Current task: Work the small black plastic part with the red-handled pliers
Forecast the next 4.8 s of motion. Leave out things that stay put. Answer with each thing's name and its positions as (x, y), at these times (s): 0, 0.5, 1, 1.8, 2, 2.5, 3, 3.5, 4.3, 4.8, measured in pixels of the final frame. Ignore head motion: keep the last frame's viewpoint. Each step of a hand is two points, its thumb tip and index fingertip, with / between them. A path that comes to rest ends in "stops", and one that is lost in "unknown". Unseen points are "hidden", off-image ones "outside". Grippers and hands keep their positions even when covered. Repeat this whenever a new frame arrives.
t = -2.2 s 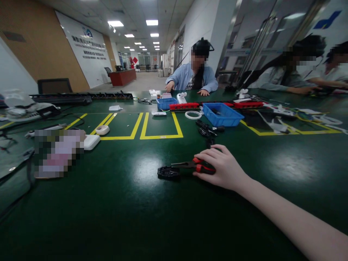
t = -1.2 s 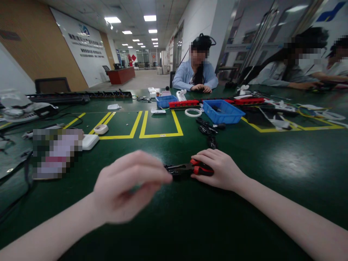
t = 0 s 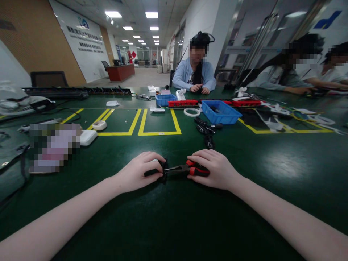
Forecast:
left hand: (159, 173)/(161, 174) (160, 175)/(162, 175) (160, 174)/(163, 172) (161, 178)/(168, 172) stops

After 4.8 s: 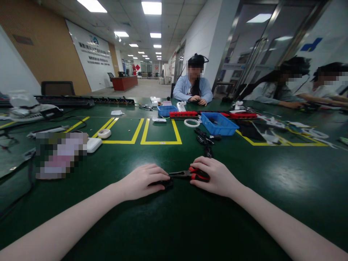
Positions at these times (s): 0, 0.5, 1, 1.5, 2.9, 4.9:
red-handled needle-nose pliers: (190, 174) (191, 173) (192, 171) (191, 171) (190, 168) (191, 166)
small black plastic part: (162, 183) (163, 180) (161, 177) (163, 175) (166, 171) (164, 171)
left hand: (162, 187)/(171, 180) (163, 185)/(170, 178) (161, 183)/(168, 177) (160, 179)/(166, 175) (159, 174)/(168, 172) (153, 178)/(163, 172)
right hand: (192, 181)/(190, 168) (194, 180)/(191, 162) (201, 184)/(195, 162) (198, 180)/(194, 161) (197, 176)/(194, 159) (201, 179)/(195, 158)

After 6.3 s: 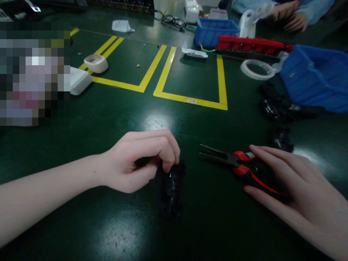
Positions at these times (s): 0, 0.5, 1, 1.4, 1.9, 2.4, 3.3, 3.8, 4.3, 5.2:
small black plastic part: (171, 188) (171, 179) (172, 180) (183, 204) (183, 209) (185, 216) (190, 225) (189, 227) (189, 238) (183, 212)
left hand: (163, 159)/(163, 174) (162, 156)/(186, 164) (177, 195)/(192, 169) (191, 230)/(214, 206) (190, 243)/(213, 216) (188, 237)/(193, 216) (190, 234)/(199, 219) (196, 246)/(220, 226) outside/(203, 238) (196, 232)/(195, 224)
right hand: (247, 185)/(248, 147) (240, 187)/(241, 153) (237, 208)/(224, 182) (216, 220)/(192, 204) (228, 236)/(196, 223) (231, 239)/(206, 226) (226, 244)/(209, 248) (234, 260)/outside outside (210, 242)/(196, 235)

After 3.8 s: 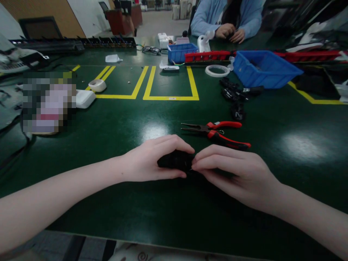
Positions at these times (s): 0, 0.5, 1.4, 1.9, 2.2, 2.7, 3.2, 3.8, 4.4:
left hand: (184, 175)/(195, 155) (189, 181)/(187, 167) (186, 172)/(185, 168) (185, 168)/(186, 169) (185, 167)/(187, 169) (184, 175)/(185, 171) (183, 172)/(186, 170) (184, 174)/(186, 167) (175, 167)/(186, 153)
right hand: (204, 168)/(193, 173) (198, 169)/(189, 174) (192, 168)/(184, 170) (192, 167)/(182, 168) (193, 167)/(183, 167) (192, 171)/(182, 171) (194, 172)/(184, 172) (192, 173)/(183, 174) (194, 164)/(187, 166)

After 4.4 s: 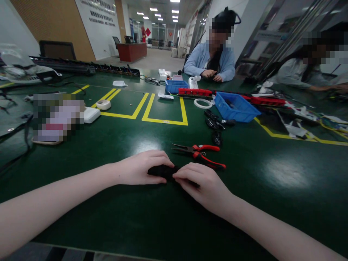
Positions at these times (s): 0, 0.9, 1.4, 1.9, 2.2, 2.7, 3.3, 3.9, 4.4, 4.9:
red-handled needle-nose pliers: (196, 152) (196, 152) (194, 152) (195, 151) (195, 150) (193, 155) (197, 160) (192, 157) (191, 159) (190, 159)
small black plastic part: (164, 173) (166, 174) (168, 167) (168, 169) (169, 168) (171, 167) (163, 156) (163, 154) stops
left hand: (164, 180)/(174, 168) (169, 182)/(176, 169) (164, 172)/(169, 166) (165, 176)/(175, 164) (165, 175)/(174, 168) (164, 175)/(178, 169) (160, 161)/(169, 158) stops
right hand: (179, 178)/(174, 180) (180, 181)/(170, 179) (197, 160)/(192, 148) (195, 159)/(197, 143) (196, 157)/(196, 143) (194, 163)/(194, 150) (200, 165)/(197, 149) (194, 166)/(193, 149) (193, 168)/(191, 152) (194, 167)/(189, 153)

